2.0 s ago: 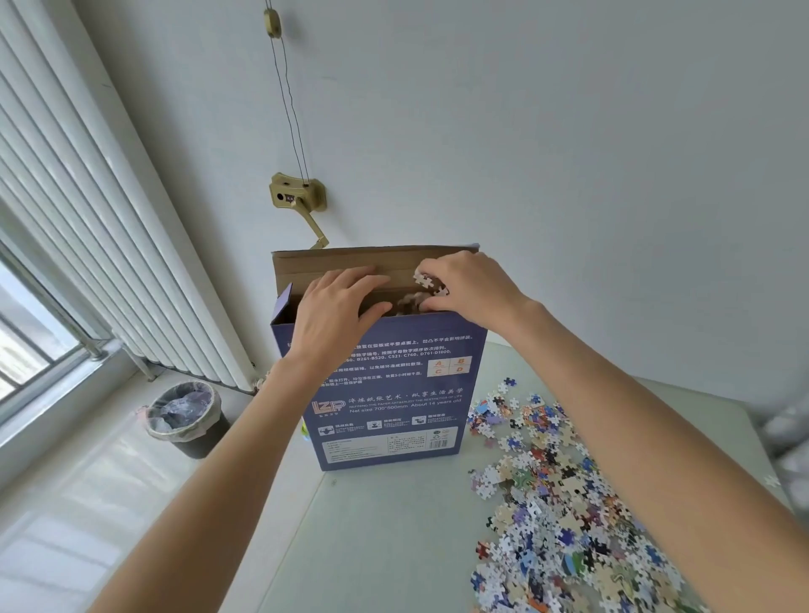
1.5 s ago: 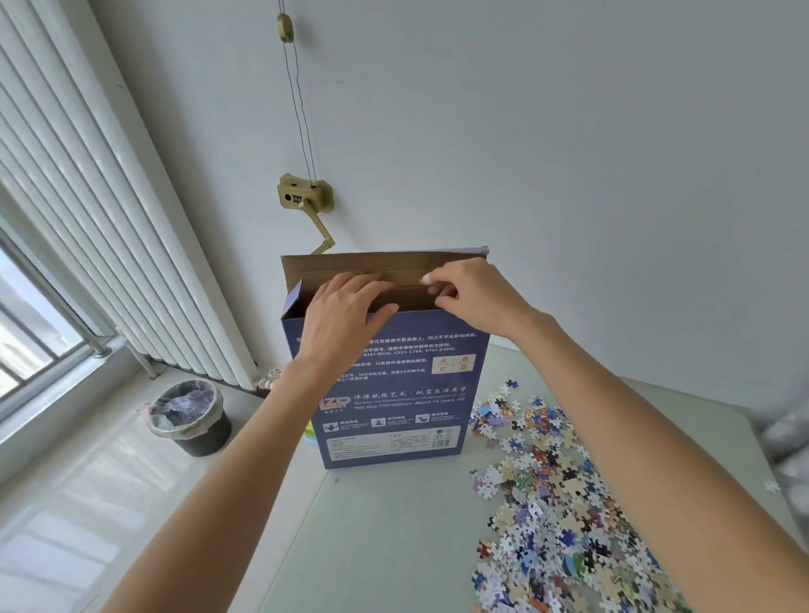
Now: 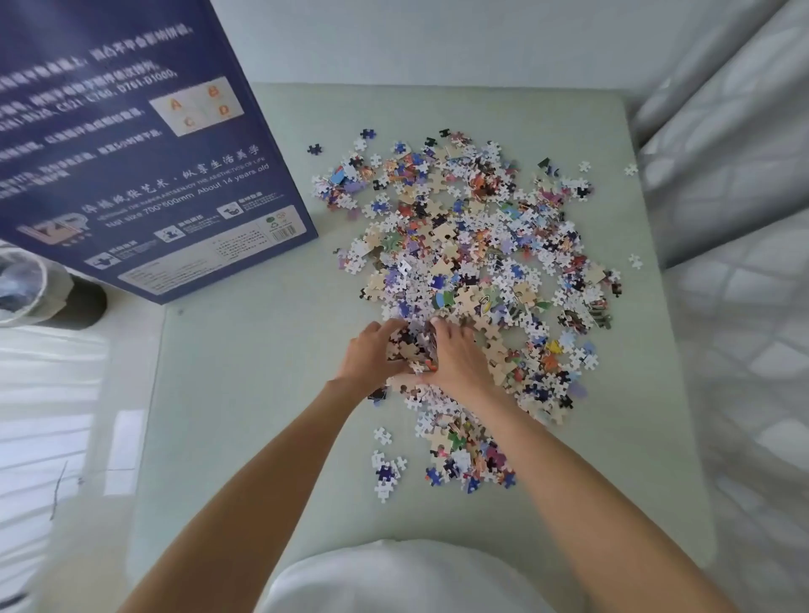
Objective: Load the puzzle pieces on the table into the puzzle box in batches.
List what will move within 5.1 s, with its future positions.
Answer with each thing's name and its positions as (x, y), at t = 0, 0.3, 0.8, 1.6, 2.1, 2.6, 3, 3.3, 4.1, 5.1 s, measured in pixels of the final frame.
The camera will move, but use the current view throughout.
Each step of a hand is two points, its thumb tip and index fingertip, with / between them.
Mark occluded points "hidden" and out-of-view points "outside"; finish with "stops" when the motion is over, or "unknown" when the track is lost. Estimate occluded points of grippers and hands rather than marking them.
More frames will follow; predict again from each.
handful of puzzle pieces: (399, 345) (387, 347) (357, 343) (336, 339) outside outside hidden hidden hidden hidden
handful of puzzle pieces: (422, 351) (415, 350) (434, 337) (423, 338) (306, 132) outside outside outside hidden hidden
left hand: (411, 364)/(405, 320) (394, 357)/(391, 332) (364, 341)/(362, 331) (339, 341)/(344, 320) outside outside outside outside (148, 182)/(162, 166) (407, 293)/(374, 262)
right hand: (411, 376)/(435, 321) (408, 363)/(416, 335) (421, 343)/(429, 324) (417, 349)/(425, 330) (281, 169)/(290, 127) outside outside outside (333, 200)/(319, 190) (405, 278)/(416, 219)

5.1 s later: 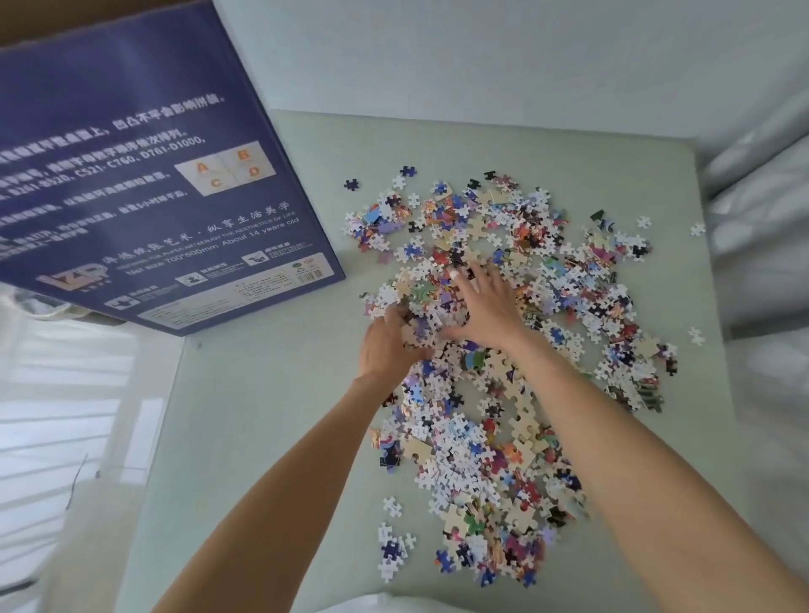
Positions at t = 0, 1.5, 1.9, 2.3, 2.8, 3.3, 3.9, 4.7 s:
handful of puzzle pieces: (412, 329) (393, 347) (369, 348) (308, 338) outside outside hidden hidden
handful of puzzle pieces: (449, 310) (458, 335) (451, 349) (382, 265) outside outside outside hidden
left hand: (435, 350)/(403, 311) (402, 355)/(399, 339) (379, 351)/(374, 335) (310, 340)/(304, 314) outside outside outside outside
right hand: (434, 333)/(452, 269) (451, 339)/(451, 312) (442, 356)/(448, 327) (355, 279)/(359, 227) outside outside outside (144, 168)/(155, 154)

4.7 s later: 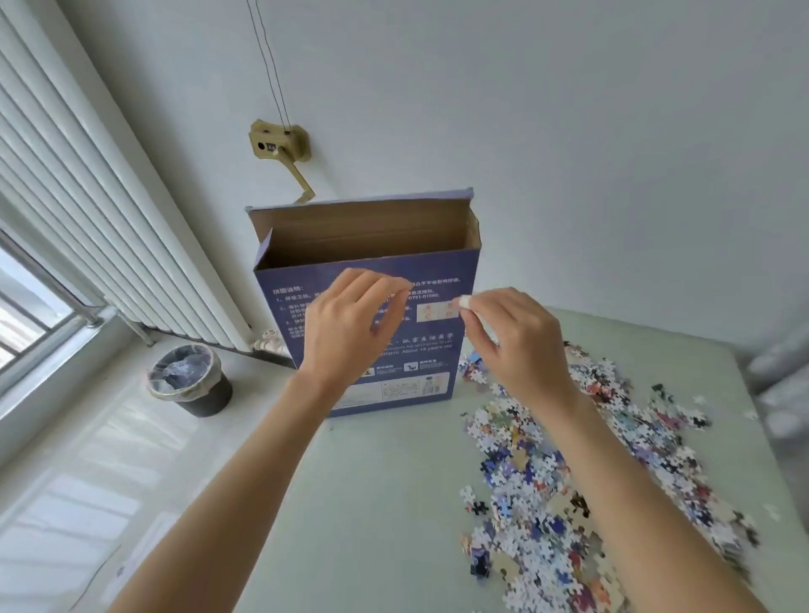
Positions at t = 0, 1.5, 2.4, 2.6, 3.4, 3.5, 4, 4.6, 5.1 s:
handful of puzzle pieces: hidden (506, 508) (458, 506) (451, 506) (462, 486) (463, 466) (385, 230) hidden hidden
handful of puzzle pieces: hidden (546, 502) (545, 497) (552, 498) (552, 498) (553, 496) (512, 296) (407, 232) (381, 245)
left hand: (401, 286)/(405, 285) (516, 521)/(508, 493) (460, 506)/(461, 496) (452, 507)/(455, 497) (465, 484)/(465, 475) (468, 467)/(470, 456) (383, 232)/(387, 215) (365, 239)/(369, 239) (352, 261)/(355, 260)
right hand: (466, 306)/(462, 301) (543, 522)/(542, 473) (537, 503)/(544, 482) (539, 505)/(544, 481) (542, 507)/(538, 476) (542, 507)/(536, 477) (499, 310)/(501, 287) (409, 242)/(395, 228) (377, 244)/(375, 242)

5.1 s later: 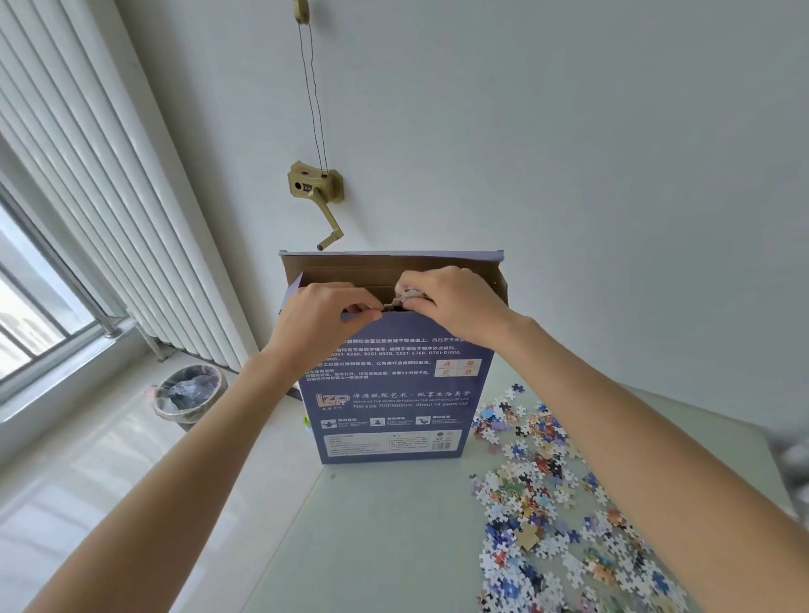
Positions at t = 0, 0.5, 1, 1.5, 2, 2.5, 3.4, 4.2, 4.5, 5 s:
left hand: (376, 311)/(380, 309) (375, 307)/(380, 307) (455, 412)/(463, 399) outside outside outside outside outside/(523, 597) outside/(524, 604) outside
right hand: (403, 296)/(401, 293) (402, 291)/(389, 289) (536, 485)/(524, 468) outside outside outside outside/(594, 601) outside/(574, 592) outside outside

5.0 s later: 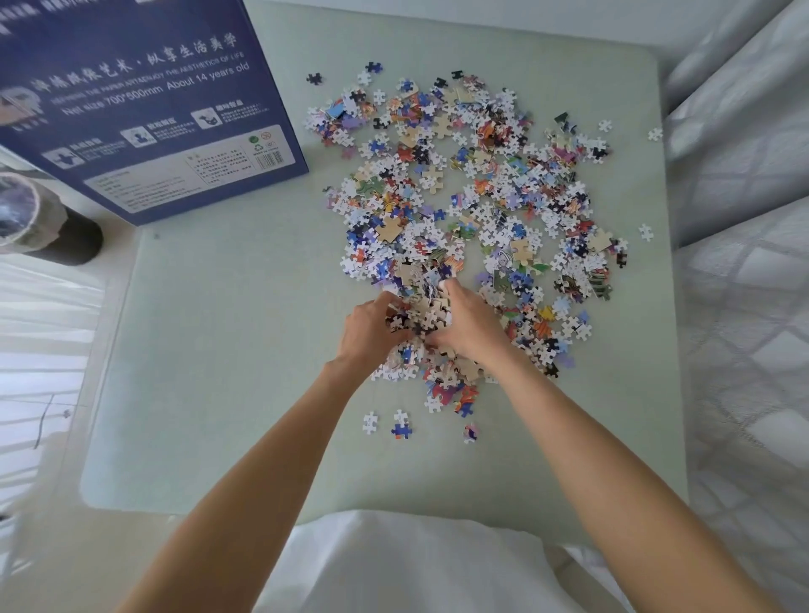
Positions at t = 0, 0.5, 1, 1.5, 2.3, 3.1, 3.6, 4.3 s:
handful of puzzle pieces: (399, 317) (376, 330) (358, 341) (185, 165) hidden hidden hidden hidden
handful of puzzle pieces: (435, 312) (440, 322) (459, 320) (394, 215) outside outside hidden hidden
left hand: (413, 332)/(401, 304) (392, 340)/(379, 318) (361, 353)/(361, 331) (192, 189)/(184, 142) outside outside outside (309, 249)/(316, 214)
right hand: (419, 339)/(442, 296) (426, 339)/(453, 295) (447, 323)/(461, 303) (361, 224)/(384, 203) outside outside outside (437, 307)/(440, 283)

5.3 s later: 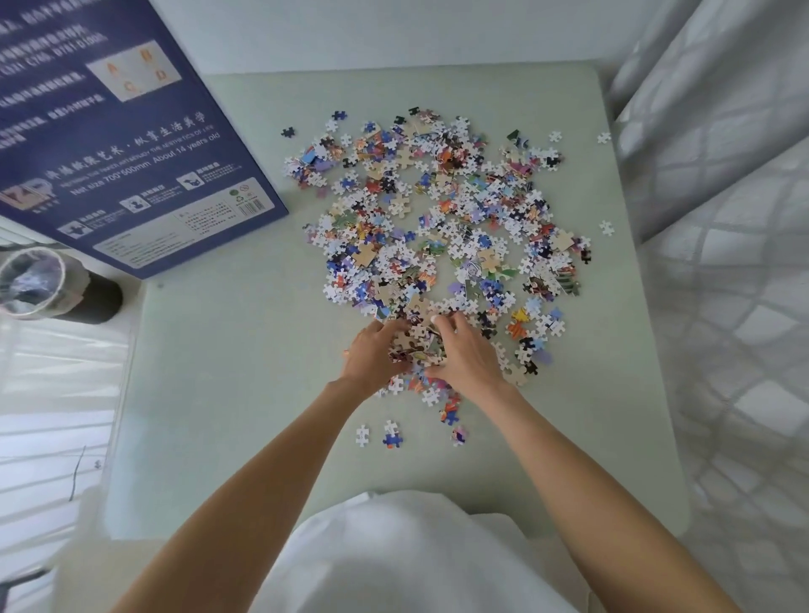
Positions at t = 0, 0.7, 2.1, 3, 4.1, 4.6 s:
handful of puzzle pieces: (403, 344) (393, 340) (312, 314) outside hidden hidden
handful of puzzle pieces: (430, 345) (434, 347) (427, 327) outside hidden hidden
left hand: (411, 366)/(406, 326) (413, 342)/(408, 332) (327, 318)/(333, 302) outside outside (77, 173)/(93, 155)
right hand: (421, 366)/(435, 319) (419, 360)/(429, 327) (414, 338)/(419, 302) outside outside (283, 207)/(278, 190)

